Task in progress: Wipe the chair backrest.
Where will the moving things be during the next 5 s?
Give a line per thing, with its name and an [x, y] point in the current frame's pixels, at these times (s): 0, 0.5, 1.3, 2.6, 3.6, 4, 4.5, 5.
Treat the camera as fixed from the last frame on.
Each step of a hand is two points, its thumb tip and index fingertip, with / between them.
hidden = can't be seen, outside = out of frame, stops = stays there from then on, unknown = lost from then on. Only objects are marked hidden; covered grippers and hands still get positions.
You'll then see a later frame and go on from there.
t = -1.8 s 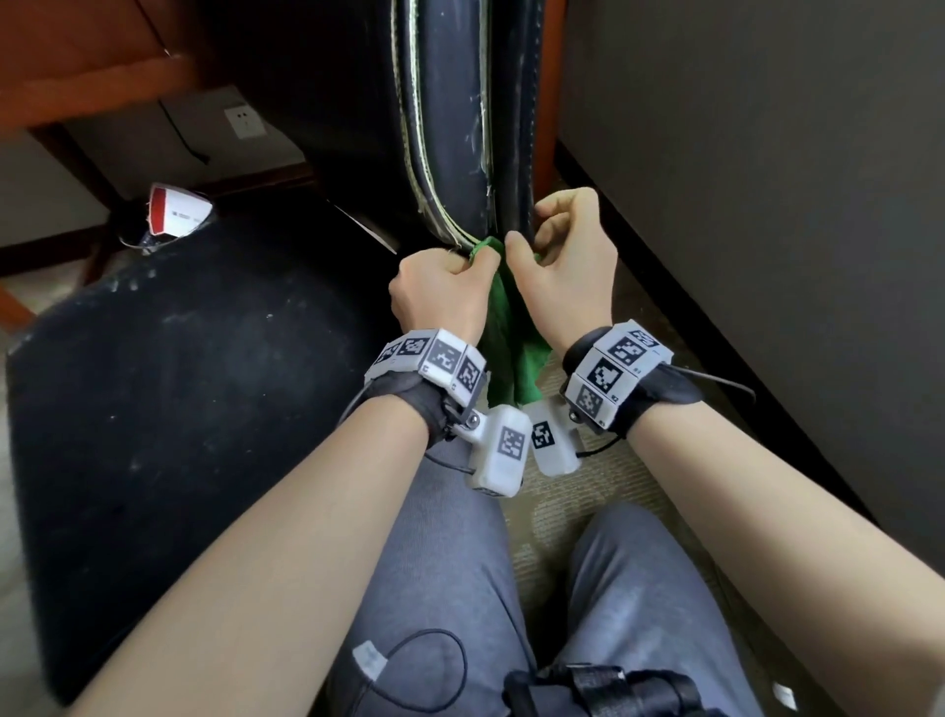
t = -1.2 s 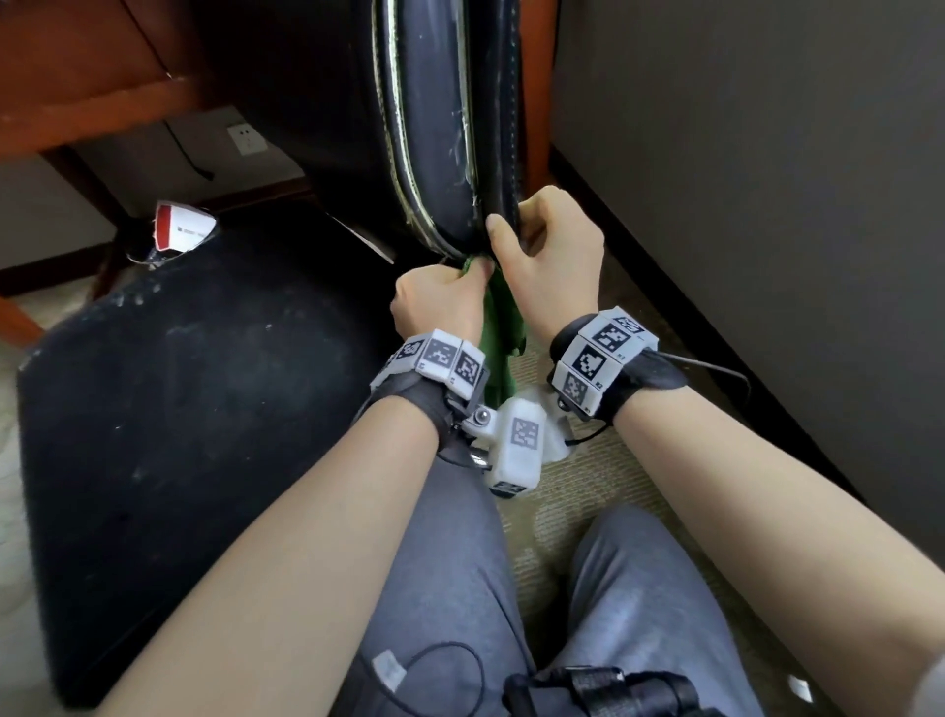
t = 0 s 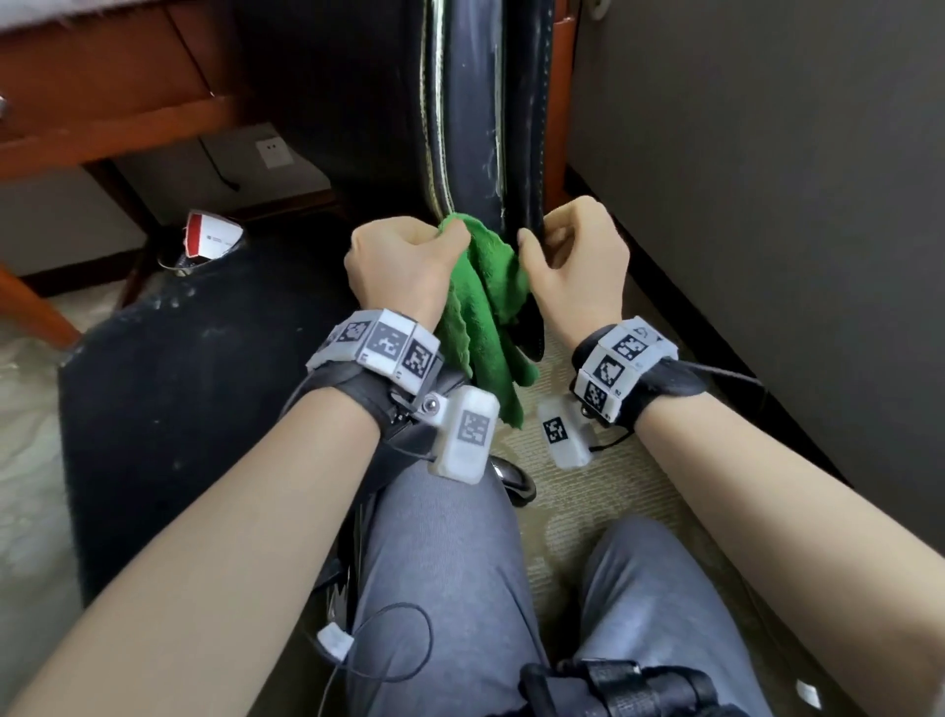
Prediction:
green rag: [484, 308] [491, 335] [492, 322] [471, 303] [471, 182] [468, 195] [488, 107] [492, 68]
left hand: [458, 225]/[441, 274] [460, 242]/[467, 269] [465, 235]/[440, 249] [456, 218]/[410, 197] [440, 148]/[398, 124] [442, 111]/[393, 43] [440, 74]/outside [443, 65]/outside
right hand: [528, 230]/[550, 236] [491, 277]/[491, 275] [471, 222]/[485, 218] [453, 176]/[459, 181] outside/[462, 2] [464, 4]/[458, 15] outside outside

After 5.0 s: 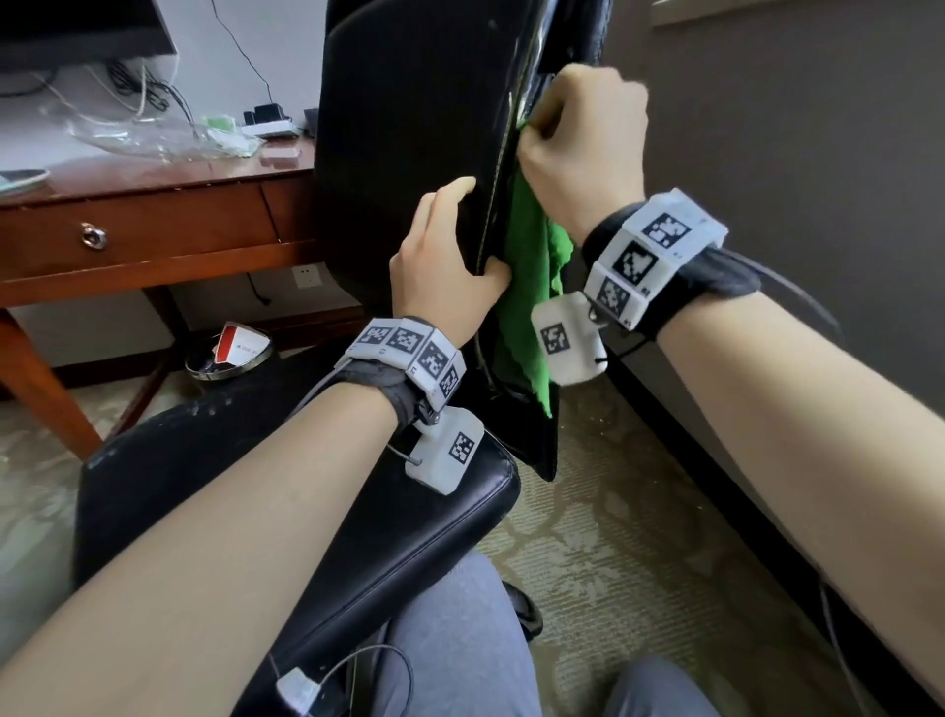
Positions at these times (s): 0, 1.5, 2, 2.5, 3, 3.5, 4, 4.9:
green rag: [532, 266] [537, 267] [533, 252] [536, 220] [532, 286] [527, 285] [525, 353] [529, 432]
left hand: [497, 263]/[475, 186] [498, 235]/[473, 165] [496, 231]/[473, 159] [494, 233]/[474, 164] [493, 229]/[474, 163] [492, 253]/[471, 184] [491, 302]/[450, 233] [496, 330]/[452, 256]
right hand: [557, 123]/[545, 124] [563, 133]/[557, 139] [567, 108]/[557, 110] [570, 59]/[549, 61] [524, 202]/[540, 123] [538, 211]/[534, 190] [532, 284]/[530, 253] [533, 383]/[526, 376]

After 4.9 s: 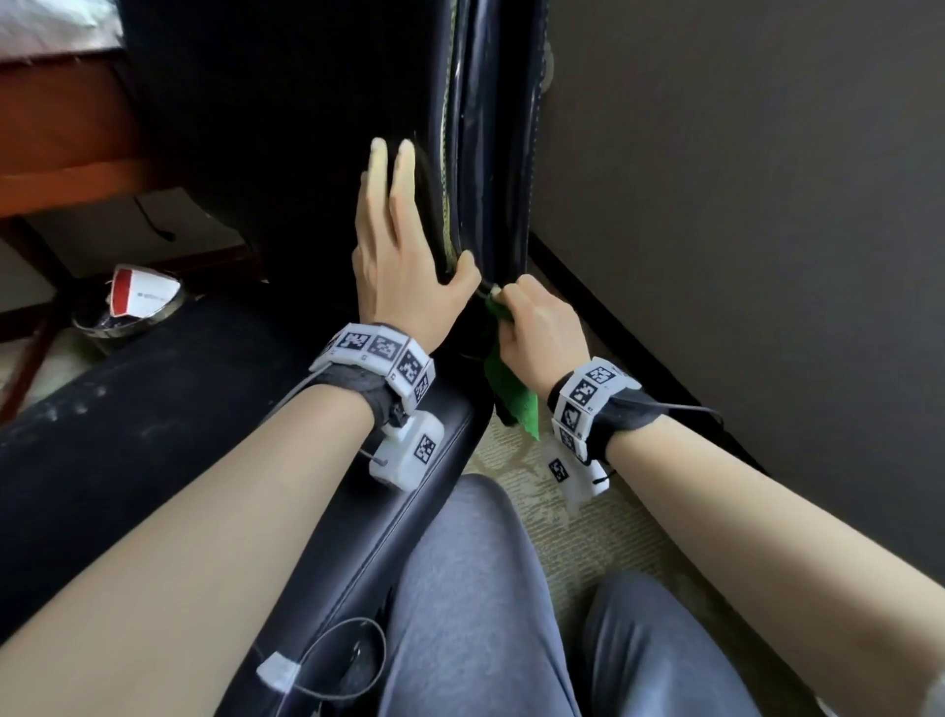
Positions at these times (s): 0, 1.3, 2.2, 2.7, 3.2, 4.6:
green rag: [509, 377] [390, 11] outside outside outside outside
left hand: [466, 257]/[401, 157] outside outside outside outside outside
right hand: [511, 320]/[503, 311] outside outside outside outside outside

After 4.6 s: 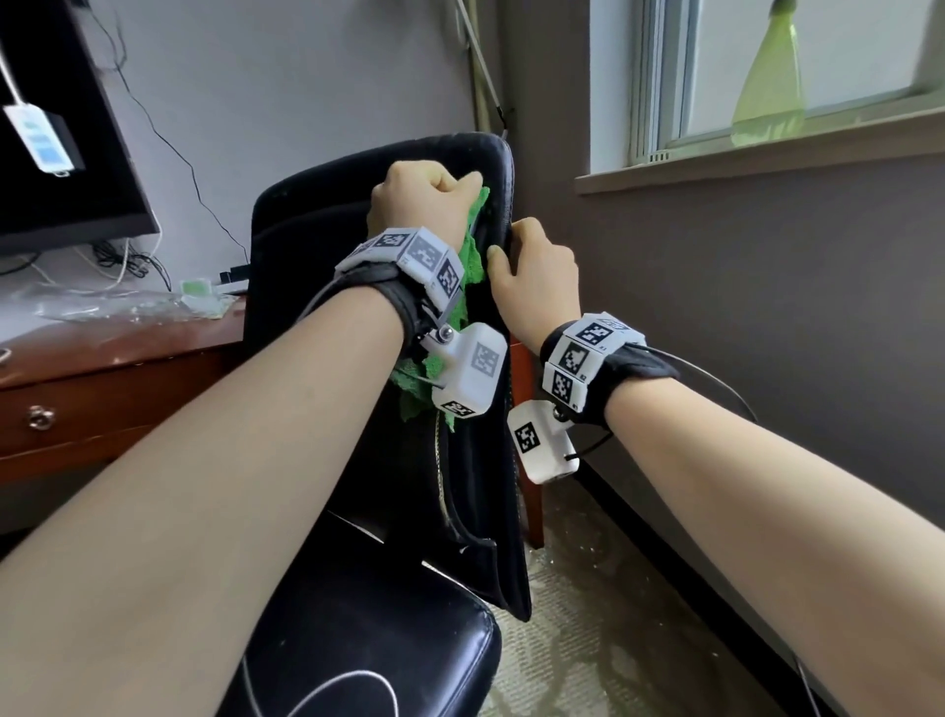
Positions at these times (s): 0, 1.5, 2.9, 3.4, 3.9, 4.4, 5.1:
green rag: [465, 278] [456, 437] [457, 467] [464, 324] [476, 329] [472, 405] [470, 484]
left hand: [472, 173]/[458, 210] [450, 335]/[445, 360] [426, 400]/[443, 397] [441, 235]/[440, 233] [467, 246]/[451, 251] [455, 343]/[443, 345] [446, 416]/[443, 423]
right hand: [495, 246]/[508, 246] [499, 244]/[508, 246] [471, 419]/[452, 403] [486, 249]/[509, 268] [486, 276]/[506, 271] [507, 288]/[511, 326] [508, 349]/[505, 332]

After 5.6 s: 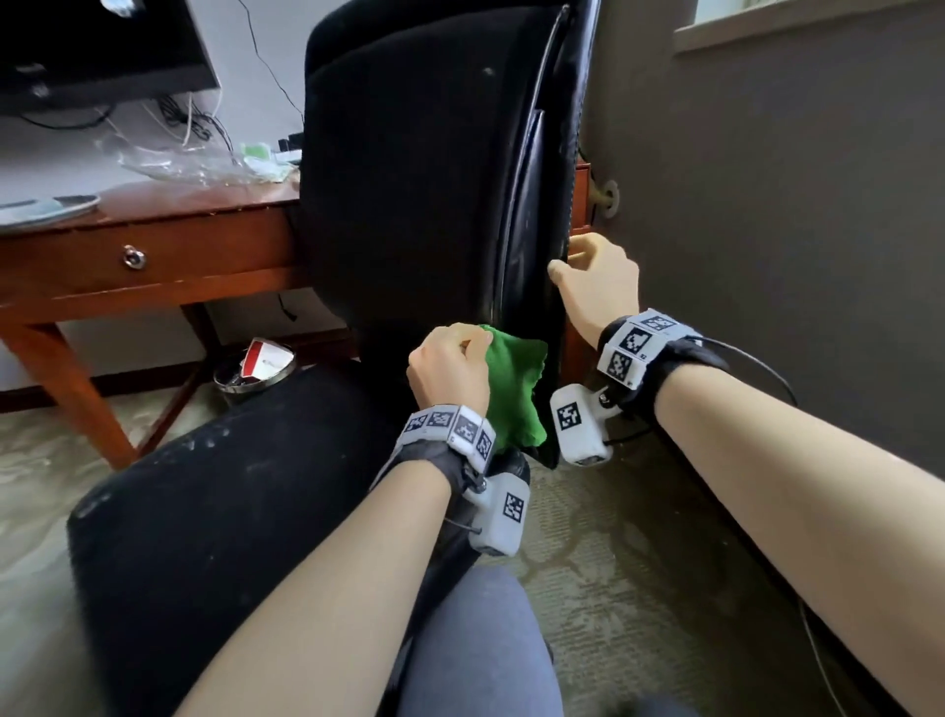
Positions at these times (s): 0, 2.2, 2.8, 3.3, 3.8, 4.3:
green rag: [512, 384] hidden hidden [536, 415] [515, 434] [519, 439]
right hand: [555, 264]/[558, 249] [568, 405]/[571, 384] [562, 399]/[562, 383] stops

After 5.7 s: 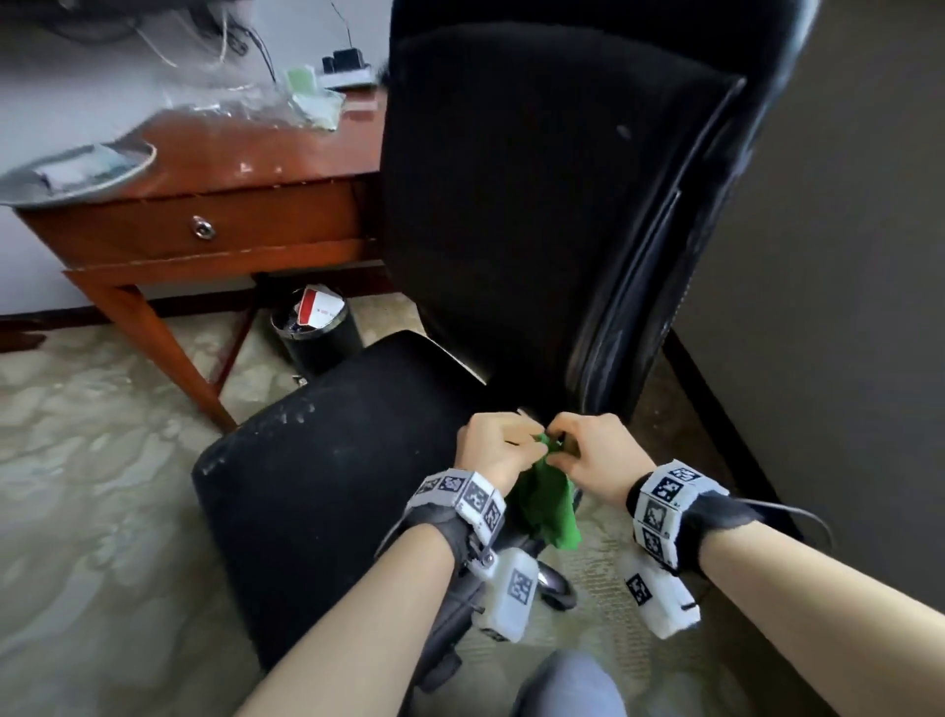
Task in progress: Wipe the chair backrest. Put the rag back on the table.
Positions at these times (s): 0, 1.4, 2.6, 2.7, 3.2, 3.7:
green rag: [546, 495] outside outside outside outside outside
left hand: [543, 448]/[543, 432] outside outside outside outside outside
right hand: [549, 457]/[546, 441] outside outside outside outside outside

